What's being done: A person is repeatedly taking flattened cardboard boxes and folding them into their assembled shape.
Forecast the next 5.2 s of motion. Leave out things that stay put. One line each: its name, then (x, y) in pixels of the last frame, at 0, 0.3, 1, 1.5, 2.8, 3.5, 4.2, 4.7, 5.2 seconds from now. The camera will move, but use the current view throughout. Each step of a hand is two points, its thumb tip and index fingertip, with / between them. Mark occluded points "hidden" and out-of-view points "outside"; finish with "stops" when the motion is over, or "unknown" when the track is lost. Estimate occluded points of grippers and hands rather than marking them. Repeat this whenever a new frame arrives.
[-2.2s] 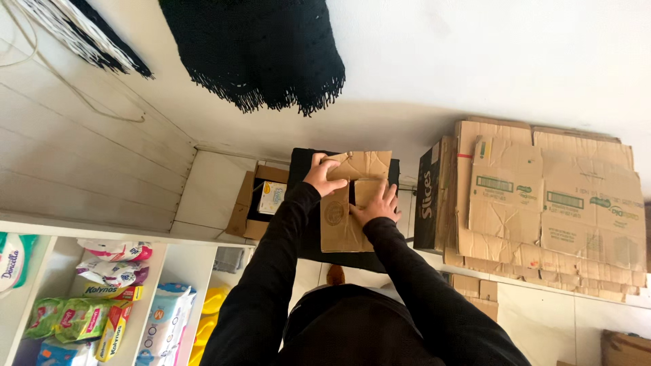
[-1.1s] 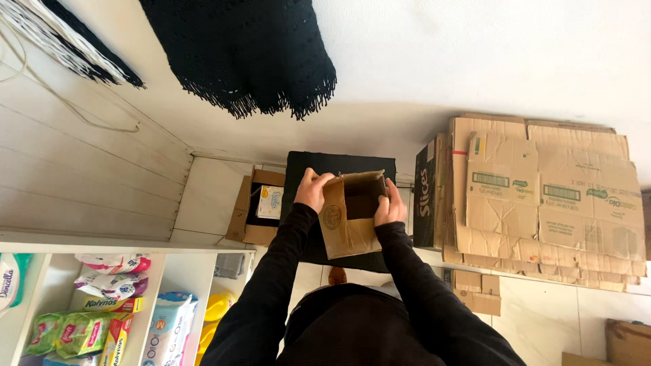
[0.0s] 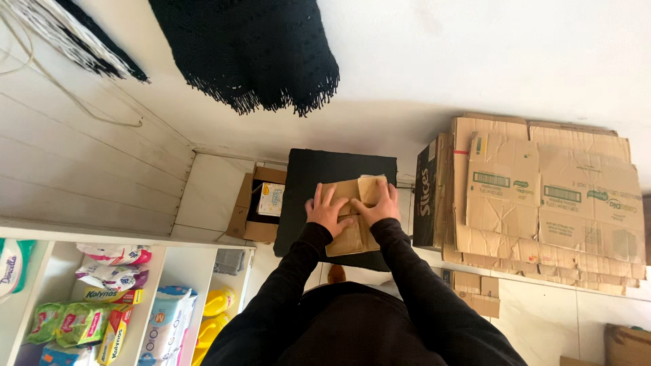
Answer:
small square brown cardboard box: (352, 216) (355, 216) (356, 231) (397, 285) (449, 302) (444, 293) stops
left hand: (352, 220)/(344, 203) (350, 220)/(327, 192) (344, 228)/(319, 202) (371, 271)/(349, 235) (424, 296)/(408, 290) (409, 287)/(400, 280) (404, 292)/(395, 285) (404, 335)/(398, 322) (409, 324)/(400, 311)
right hand: (359, 199)/(380, 179) (367, 199)/(394, 181) (367, 221)/(388, 214) (404, 285)/(425, 259) (435, 315)/(448, 305) (440, 309)/(451, 310) (424, 337)/(432, 340) outside (439, 354)/(442, 341)

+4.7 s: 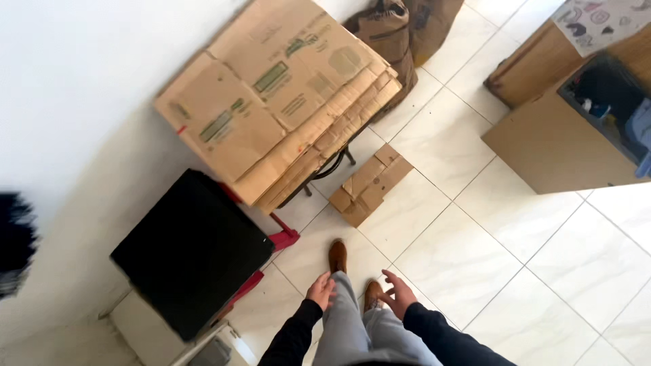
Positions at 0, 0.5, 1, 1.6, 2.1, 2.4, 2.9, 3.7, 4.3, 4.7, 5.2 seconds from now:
cardboard box with green print: (267, 86) (267, 86) (267, 86) (274, 76) (277, 81) (269, 80) (196, 164) (136, 273) (150, 270) (135, 279) (156, 261)
left hand: (334, 273)/(329, 264) (303, 276)/(303, 267) (243, 208)/(250, 199) (236, 136)/(225, 135) (221, 133)/(207, 137) (207, 141)/(201, 140) (160, 241)/(144, 224) (143, 342)/(129, 328) (202, 312)/(164, 303) (145, 315)/(133, 286) (178, 304)/(152, 281)
right hand: (377, 291)/(383, 267) (347, 268)/(344, 253) (300, 192)/(298, 183) (340, 63)/(339, 48) (349, 34)/(362, 22) (346, 13)/(366, 22) (292, 94)/(306, 71) (188, 206)/(184, 184) (200, 241)/(186, 226) (251, 293)/(206, 268) (216, 284)/(218, 267)

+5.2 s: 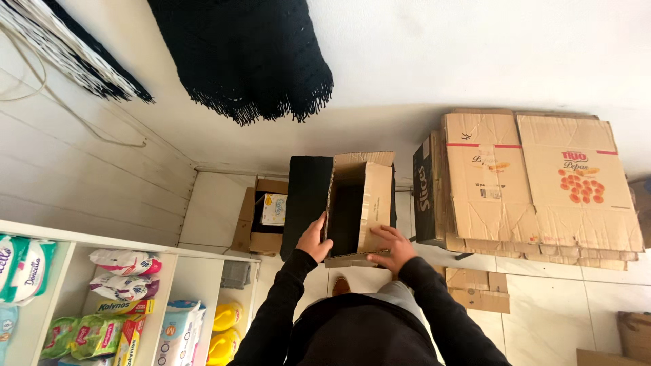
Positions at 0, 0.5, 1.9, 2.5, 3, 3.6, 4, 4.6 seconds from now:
left hand: (330, 242)/(325, 211) (333, 243)/(328, 214) (370, 253)/(356, 222) (350, 156)/(319, 164) (348, 179)/(335, 165) (347, 183)/(349, 172) (351, 189)/(331, 176) (358, 201)/(332, 183)
right hand: (365, 258)/(372, 247) (372, 237)/(385, 236) (367, 191)/(383, 170) (374, 187)/(379, 170) (381, 189)/(384, 174) (395, 185)/(396, 174) (368, 192)/(386, 182) (374, 197)/(397, 197)

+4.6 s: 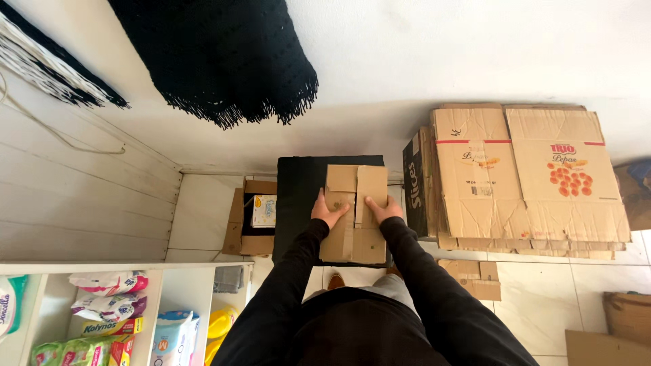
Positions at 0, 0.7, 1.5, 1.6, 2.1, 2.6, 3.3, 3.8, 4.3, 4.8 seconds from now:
cardboard box with green print: (354, 213) (355, 184) (347, 216) (347, 221) (347, 224) (349, 221) (349, 222) stops
left hand: (349, 203)/(322, 184) (339, 221)/(314, 184) (332, 236)/(318, 223) (336, 240)/(319, 226) (324, 256)/(316, 228) (334, 255)/(325, 224) (347, 262)/(336, 229) stops
right hand: (365, 197)/(388, 194) (397, 197)/(391, 191) (360, 268)/(369, 226) (361, 272)/(366, 234) (366, 255)/(370, 255) (352, 243)/(366, 220) (348, 207)/(369, 185) (347, 213)/(369, 187) (360, 200)/(373, 188) (372, 192)/(380, 181)

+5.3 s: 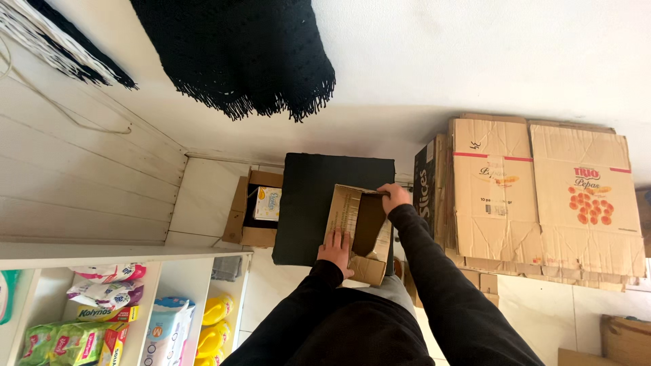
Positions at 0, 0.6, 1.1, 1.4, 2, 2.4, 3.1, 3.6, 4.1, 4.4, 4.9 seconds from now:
cardboard box with green print: (358, 234) (359, 234) (361, 233) (362, 231) (362, 233) (363, 232) (360, 235) (376, 257) (438, 352) outside outside
left hand: (352, 272)/(347, 233) (353, 271)/(347, 233) (354, 271)/(348, 232) (353, 270)/(351, 232) (354, 270)/(350, 232) (353, 272)/(350, 237) (347, 257)/(327, 237) (346, 291)/(334, 259) outside/(384, 326) outside/(423, 365) outside
right hand: (385, 194)/(377, 188) (391, 193)/(376, 190) (395, 193)/(381, 189) (393, 199)/(379, 204) (385, 216)/(401, 201) (369, 235)/(391, 213) (363, 260)/(388, 236) (396, 286)/(409, 263) outside/(465, 363) outside outside

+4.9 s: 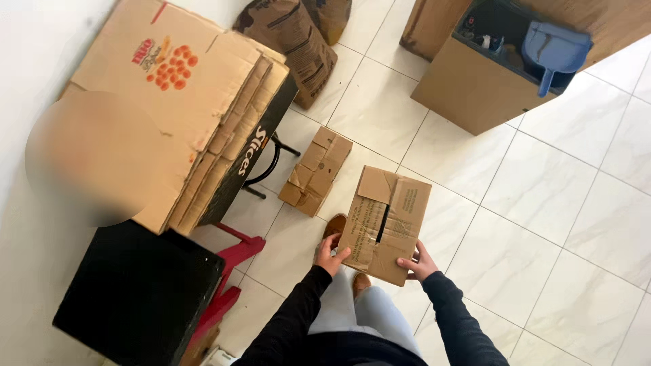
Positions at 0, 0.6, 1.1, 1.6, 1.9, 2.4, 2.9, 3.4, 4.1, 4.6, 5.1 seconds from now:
cardboard box with green print: (384, 224) (369, 171) (363, 171) (361, 167) stops
left hand: (352, 248)/(341, 231) (360, 226)/(354, 224) (359, 220)/(352, 216) (359, 221)/(353, 217) (358, 222)/(352, 217) (357, 223)/(351, 219) (355, 226)/(348, 222) (353, 260)/(347, 260) (317, 293)/(307, 286) (206, 286)/(200, 279) (158, 227)/(148, 218)
right hand: (394, 260)/(408, 232) (376, 192)/(385, 184) (366, 190)/(373, 184) (364, 186)/(371, 181) (364, 184)/(370, 178) (362, 184)/(368, 178) (362, 191)/(376, 183) (376, 272)/(392, 252) (370, 297)/(370, 263) (246, 272)/(248, 233) (236, 171)/(230, 141)

